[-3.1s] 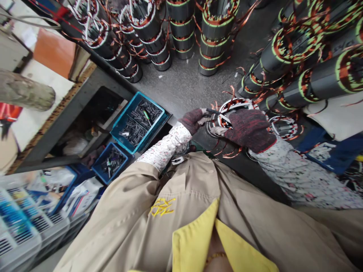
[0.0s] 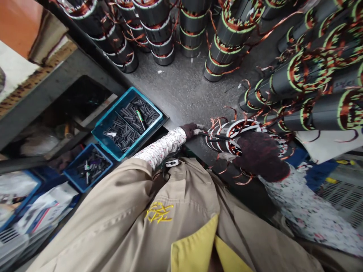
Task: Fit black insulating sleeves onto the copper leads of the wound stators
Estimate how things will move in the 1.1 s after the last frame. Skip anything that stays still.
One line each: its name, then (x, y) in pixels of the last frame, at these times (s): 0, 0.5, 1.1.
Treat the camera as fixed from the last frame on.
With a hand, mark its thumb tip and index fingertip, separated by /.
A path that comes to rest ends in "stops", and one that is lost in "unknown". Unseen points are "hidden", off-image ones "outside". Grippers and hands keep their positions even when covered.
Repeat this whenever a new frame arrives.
white-rimmed wound stator: (244, 137) (243, 137) (235, 128)
black insulating sleeve: (204, 132) (203, 132) (166, 115)
right hand: (236, 155)/(235, 147) (236, 155)/(234, 148) (227, 131)/(231, 132)

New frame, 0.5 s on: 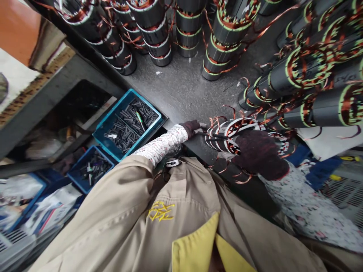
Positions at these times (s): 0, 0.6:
white-rimmed wound stator: (243, 135) (234, 126)
black insulating sleeve: (202, 131) (165, 115)
left hand: (197, 133)/(204, 131) (165, 106)/(162, 103)
right hand: (236, 153)/(234, 146) (226, 129)/(230, 131)

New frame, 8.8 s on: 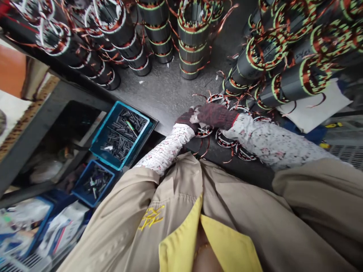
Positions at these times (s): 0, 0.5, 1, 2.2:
white-rimmed wound stator: (203, 125) (201, 125) (198, 124) (190, 126)
left hand: (199, 121)/(199, 111) (200, 139)/(202, 129) (189, 133)/(191, 120) (184, 126)/(186, 112)
right hand: (199, 120)/(196, 120) (208, 128)/(207, 130) (200, 131)/(203, 124) (208, 130)/(210, 125)

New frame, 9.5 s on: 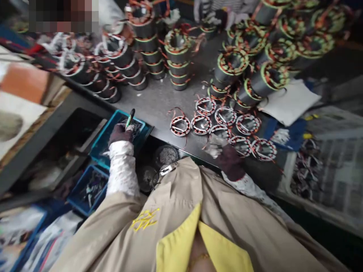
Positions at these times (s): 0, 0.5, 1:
green-handled tool: (130, 119) (204, 150) hidden
left hand: (138, 126)/(132, 126) (201, 162)/(194, 160) (164, 128)/(161, 128)

